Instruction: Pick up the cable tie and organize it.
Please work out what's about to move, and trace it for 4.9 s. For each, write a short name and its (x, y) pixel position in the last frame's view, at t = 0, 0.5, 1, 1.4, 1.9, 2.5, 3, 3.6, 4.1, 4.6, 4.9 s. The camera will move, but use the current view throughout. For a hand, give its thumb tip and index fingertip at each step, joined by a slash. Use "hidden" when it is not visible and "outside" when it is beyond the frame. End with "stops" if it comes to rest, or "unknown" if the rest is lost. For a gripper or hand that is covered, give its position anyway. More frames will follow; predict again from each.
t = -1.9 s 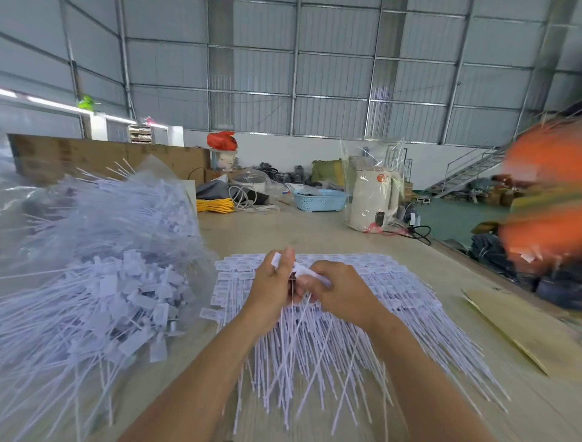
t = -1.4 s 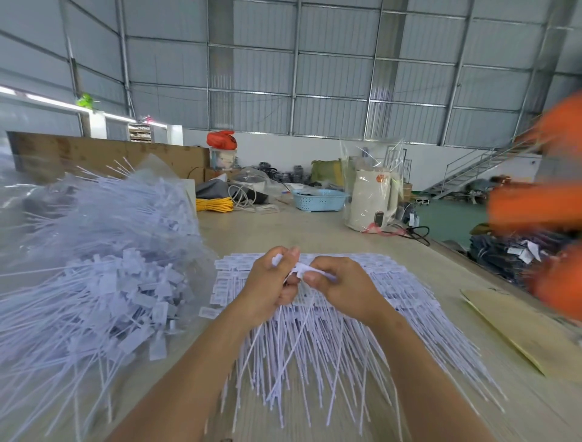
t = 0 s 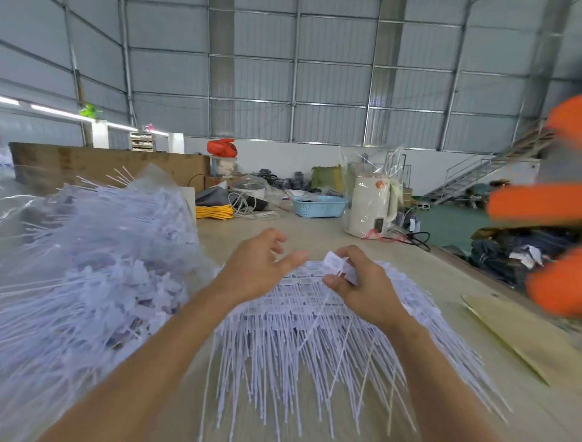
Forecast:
strip of white cable ties: (340, 267) (341, 264) (319, 283) (316, 288) (350, 281) (319, 281) (325, 270) (346, 277) (344, 276) (338, 263) (329, 258)
small bunch of white cable ties: hidden hidden hidden hidden (272, 297) (284, 314) (285, 303) hidden hidden hidden hidden
left hand: (311, 250)/(292, 240) (329, 252)/(339, 259) (302, 252)/(325, 282) (308, 270)/(305, 297) (293, 266)/(287, 288) (311, 263)/(314, 284) (317, 264)/(313, 278) (199, 255)/(175, 257) (103, 265)/(85, 258) (313, 256)/(298, 259) (328, 247)/(326, 281)
right hand: (322, 273)/(331, 257) (330, 270)/(340, 270) (317, 287)/(318, 283) (314, 286)/(318, 284) (347, 275)/(346, 274) (313, 280)/(317, 273) (327, 268)/(329, 276) (338, 278)/(345, 269) (344, 277)/(339, 266) (340, 268)/(333, 258) (330, 262)/(325, 265)

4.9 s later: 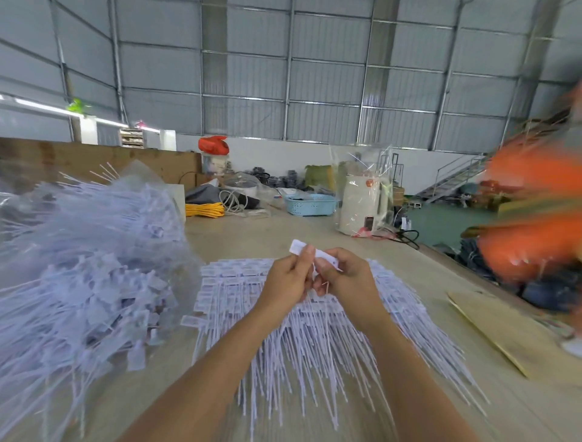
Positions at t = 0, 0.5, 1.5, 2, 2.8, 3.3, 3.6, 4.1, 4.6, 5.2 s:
strip of white cable ties: (316, 255) (316, 256) (324, 265) (186, 238) hidden hidden hidden hidden hidden hidden
long strip of white cable ties: hidden hidden hidden hidden (289, 279) (295, 257) (319, 245) (311, 281) (339, 295) (345, 278)
left hand: (314, 244)/(312, 278) (310, 252)/(301, 271) (317, 287)/(328, 300) (159, 242)/(165, 243) (219, 274)/(228, 268) (235, 258)/(229, 247) (249, 245)/(249, 232) (237, 260)/(238, 262) (240, 259)/(248, 269) (250, 266)/(238, 283)
right hand: (316, 259)/(312, 262) (323, 251)/(316, 256) (320, 263)/(315, 264) (326, 257)/(322, 260) (313, 290)/(316, 278) (329, 274)/(336, 246) (379, 277)/(382, 230) (333, 298)/(353, 260) (246, 273)/(254, 284) (252, 273)/(242, 272)

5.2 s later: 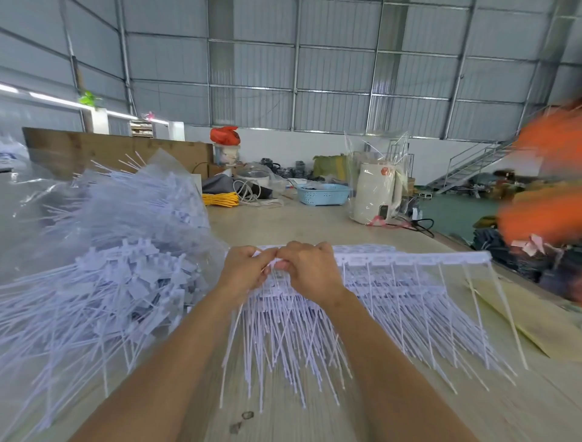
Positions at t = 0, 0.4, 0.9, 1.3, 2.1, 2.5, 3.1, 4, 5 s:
long strip of white cable ties: (368, 260) (384, 282) (378, 282) (389, 307) (391, 307) (394, 279) (392, 280) (387, 278) (380, 284)
left hand: (276, 249)/(266, 264) (266, 238)/(276, 243) (290, 237)/(299, 246) (297, 243)/(297, 256) (302, 246)/(299, 263) (301, 255)/(294, 267) (264, 242)/(251, 250) (209, 239)/(181, 239) (296, 248)/(293, 269)
right hand: (278, 255)/(269, 254) (282, 235)/(287, 240) (275, 262)/(273, 229) (305, 259)/(310, 272) (303, 261)/(310, 274) (307, 268)/(297, 268) (316, 250)/(317, 259) (312, 249)/(314, 247) (310, 268)/(306, 267)

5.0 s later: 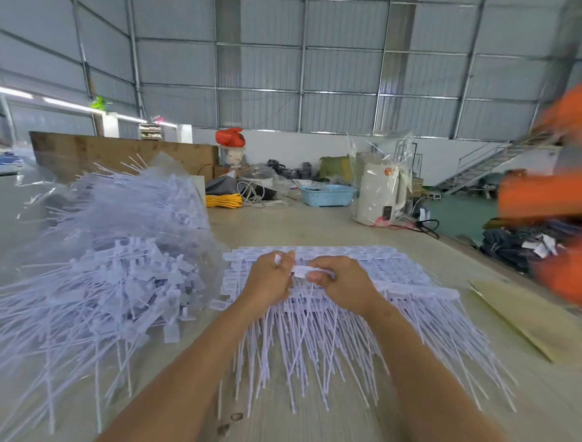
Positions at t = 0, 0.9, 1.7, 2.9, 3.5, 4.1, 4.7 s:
long strip of white cable ties: (377, 286) (387, 278) (408, 302) (409, 299) (344, 269) (320, 259) (364, 288)
left hand: (292, 249)/(288, 271) (319, 242)/(319, 258) (302, 243)/(296, 263) (218, 237)/(191, 244) (300, 244)/(310, 248) (264, 228)/(309, 261) (299, 259)/(305, 265)
right hand: (306, 270)/(303, 268) (321, 260)/(308, 234) (321, 262)/(325, 273) (330, 244)/(328, 248) (326, 284)/(339, 265) (313, 260)/(319, 252) (297, 271)/(302, 290)

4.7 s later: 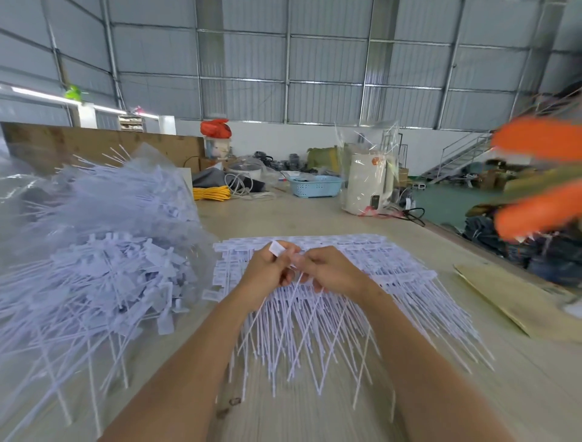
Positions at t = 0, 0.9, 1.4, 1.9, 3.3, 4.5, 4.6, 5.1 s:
long strip of white cable ties: (355, 273) (387, 269) (352, 277) (355, 277) (312, 257) (312, 255) (311, 255) (317, 256)
left hand: (291, 248)/(297, 254) (254, 226)/(253, 248) (310, 241)/(303, 270) (307, 246)/(307, 263) (288, 229)/(307, 262) (155, 247)/(120, 246) (147, 250)/(105, 244) (313, 227)/(300, 253)
right hand: (289, 259)/(294, 278) (327, 244)/(325, 245) (291, 277)/(299, 254) (302, 263)/(312, 280) (294, 263)/(295, 251) (305, 261)/(320, 271) stops

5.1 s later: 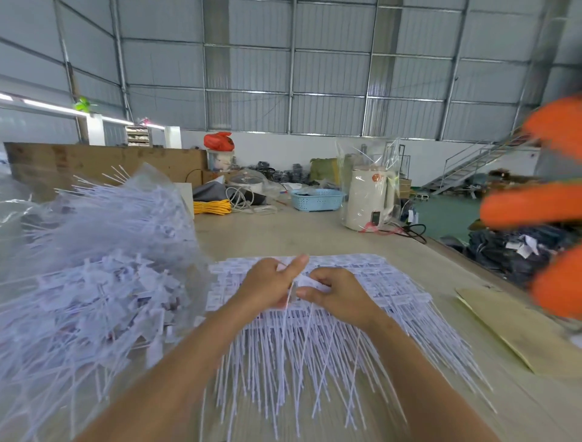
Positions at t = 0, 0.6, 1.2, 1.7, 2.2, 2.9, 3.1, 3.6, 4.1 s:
long strip of white cable ties: (312, 283) (307, 289) (308, 290) (334, 255) (318, 257) (333, 258) (382, 251) (388, 251) (398, 240)
small bunch of white cable ties: hidden hidden hidden (271, 290) (288, 295) (300, 283) (270, 259) hidden hidden
left hand: (309, 254)/(296, 280) (293, 265)/(282, 288) (295, 278)/(284, 294) (280, 256)/(282, 283) (326, 241)/(322, 258) (315, 232)/(316, 254) (294, 205)/(288, 231) (130, 262)/(105, 260) (151, 274)/(123, 261)
right hand: (297, 289)/(316, 297) (298, 289)/(305, 297) (296, 293)/(303, 299) (324, 257)/(335, 268) (304, 263)/(303, 238) (327, 255)/(337, 269) (369, 246)/(386, 266) (376, 241)/(377, 263) (387, 231)/(388, 259)

